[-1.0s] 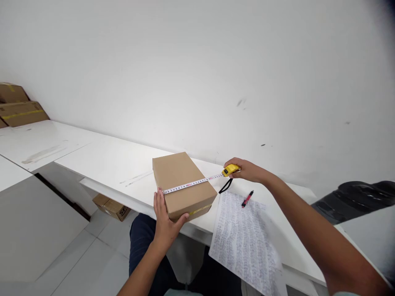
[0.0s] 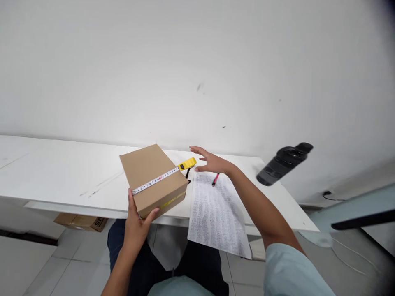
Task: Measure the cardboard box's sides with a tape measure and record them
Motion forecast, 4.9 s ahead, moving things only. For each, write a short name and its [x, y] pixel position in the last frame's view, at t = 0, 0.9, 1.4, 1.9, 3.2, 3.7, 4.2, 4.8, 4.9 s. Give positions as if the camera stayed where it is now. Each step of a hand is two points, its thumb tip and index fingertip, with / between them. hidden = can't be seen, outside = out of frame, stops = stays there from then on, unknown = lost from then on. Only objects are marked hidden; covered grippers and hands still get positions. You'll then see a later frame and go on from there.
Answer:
red and black pen: [215, 179] [250, 167] [251, 178] [250, 178] [250, 179] [251, 179] hidden hidden hidden
right hand: [196, 169]/[190, 147] [243, 165]/[238, 166] [236, 172]/[236, 180] [234, 175]/[234, 182] [237, 175]/[238, 182] [237, 176]/[241, 183] unknown

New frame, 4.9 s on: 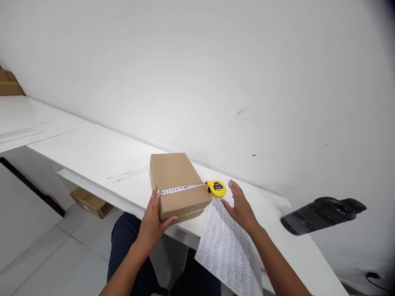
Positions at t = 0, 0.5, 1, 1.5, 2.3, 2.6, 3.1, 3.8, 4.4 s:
brown cardboard box with yellow tape: [178, 187] [177, 187] [194, 193] [196, 193] [195, 191] [195, 190] [194, 187] [192, 183] [191, 182]
yellow tape measure: [216, 188] [219, 191] [232, 212] [230, 202] [219, 199] [245, 214] [245, 212] [237, 223] [237, 223]
red and black pen: hidden hidden hidden [257, 211] [257, 211] [257, 211] [257, 211] [254, 200] [284, 229]
left hand: [172, 214]/[157, 191] [175, 213]/[156, 194] [196, 238]/[196, 218] [171, 177]/[167, 168] [170, 178]/[167, 166] [170, 177]/[165, 166] [171, 175]/[165, 164] stops
right hand: [225, 199]/[227, 183] [224, 197]/[220, 187] [228, 216]/[231, 206] [226, 206]/[227, 190] [217, 205]/[221, 184] [241, 219]/[242, 204] [250, 221]/[253, 204] [267, 211]/[263, 207] [268, 213]/[267, 217]

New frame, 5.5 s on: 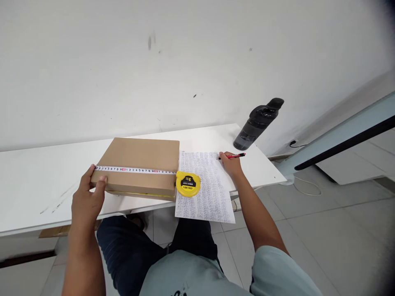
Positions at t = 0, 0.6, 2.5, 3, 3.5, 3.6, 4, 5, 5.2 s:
brown cardboard box with yellow tape: [139, 168] [139, 167] [142, 173] [141, 176] [140, 177] [139, 179] [141, 179] [126, 179] [135, 174]
yellow tape measure: [188, 183] [188, 183] [188, 183] [188, 183] [187, 171] [185, 169] [189, 152] [176, 159] [194, 140]
red and black pen: [233, 156] [233, 156] [226, 160] [199, 179] stops
left hand: [104, 177]/[94, 166] [104, 177]/[94, 166] [103, 180]/[93, 170] [100, 181]/[93, 171] [101, 182]/[91, 172] [97, 185]/[85, 179] [100, 217]/[91, 212] [122, 179]/[116, 157] [135, 172]/[121, 147]
right hand: [221, 153]/[221, 160] [221, 153]/[223, 160] [219, 155]/[218, 159] [199, 178]/[197, 161] [184, 177]/[190, 166] [183, 171]/[187, 162] [198, 148]/[189, 146] [182, 153]/[174, 156] [203, 138]/[196, 137]

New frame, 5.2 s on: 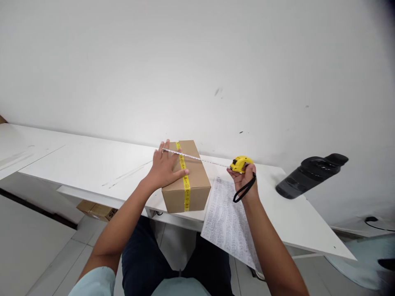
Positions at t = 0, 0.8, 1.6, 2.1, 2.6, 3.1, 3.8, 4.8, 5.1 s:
brown cardboard box with yellow tape: [185, 175] [186, 178] [189, 180] [190, 179] [191, 177] [193, 175] stops
yellow tape measure: [241, 164] [248, 164] [255, 169] [232, 170] [228, 171] [229, 190] stops
red and black pen: [252, 192] [252, 192] [252, 192] [252, 192] [252, 192] [252, 193] [279, 193] stops
left hand: [189, 173]/[182, 152] [165, 176]/[162, 166] [175, 182]/[168, 166] [177, 180]/[170, 165] [177, 180]/[172, 165] [178, 178]/[174, 164] stops
right hand: [253, 165]/[243, 163] [261, 164]/[256, 155] [270, 169]/[264, 161] [242, 173]/[240, 161] [229, 181]/[237, 164] [262, 192]/[254, 186] [262, 185]/[261, 195] stops

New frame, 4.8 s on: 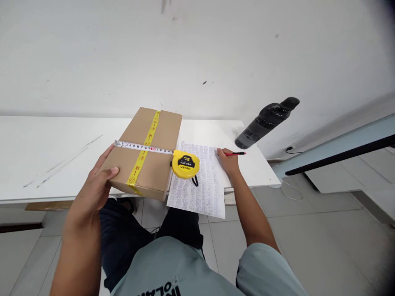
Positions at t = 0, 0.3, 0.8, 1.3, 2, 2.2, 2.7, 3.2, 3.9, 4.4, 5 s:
brown cardboard box with yellow tape: [144, 153] [144, 153] [144, 152] [144, 152] [146, 160] [142, 163] [136, 168] [134, 162] [107, 171] [111, 173] [112, 173]
yellow tape measure: [185, 164] [185, 164] [185, 164] [185, 164] [185, 164] [185, 164] [182, 169] [178, 139] [176, 156] [144, 160] [145, 159]
red and black pen: [233, 154] [233, 153] [234, 154] [236, 153] [231, 159] [211, 162] [210, 163] stops
left hand: [119, 165]/[115, 145] [120, 165]/[115, 145] [119, 165]/[115, 145] [120, 165]/[114, 145] [116, 170]/[115, 149] [113, 170]/[114, 149] [109, 171]/[110, 150] [118, 178]/[105, 155] [149, 184]/[146, 161] [67, 174]/[72, 162] [75, 180]/[75, 163]
right hand: [219, 150]/[218, 156] [219, 149]/[220, 156] [220, 149]/[221, 157] [222, 150]/[222, 157] [219, 152]/[218, 158] [214, 158]/[209, 152] [186, 175]/[181, 162] [177, 143]/[166, 144] [173, 157]/[172, 154] [135, 167]/[147, 153] [135, 165]/[147, 151]

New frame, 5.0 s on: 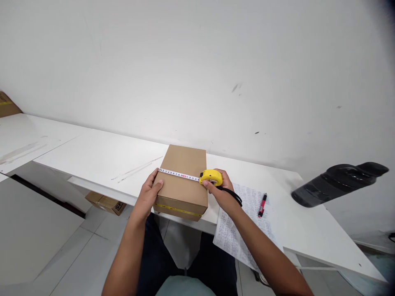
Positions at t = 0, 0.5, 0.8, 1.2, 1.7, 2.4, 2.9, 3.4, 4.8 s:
brown cardboard box with yellow tape: [181, 182] [184, 180] [183, 179] [182, 176] [177, 173] [167, 179] [168, 179] [181, 182] [192, 180]
yellow tape measure: [211, 178] [213, 180] [213, 178] [230, 171] [221, 179] [197, 162] [198, 163] [217, 170] [241, 191]
left hand: [163, 178]/[159, 167] [165, 178]/[160, 167] [165, 177]/[158, 166] [163, 176]/[155, 166] [150, 188]/[145, 181] [130, 192]/[137, 172] [158, 195]/[140, 171] [207, 233]/[183, 199] [160, 166]/[156, 160]
right hand: [203, 180]/[211, 173] [206, 183]/[213, 176] [207, 182]/[213, 175] [224, 174]/[232, 170] [218, 178]/[218, 175] [194, 168]/[196, 161] [194, 168]/[197, 161] [210, 171]/[217, 165] [233, 196]/[237, 185]

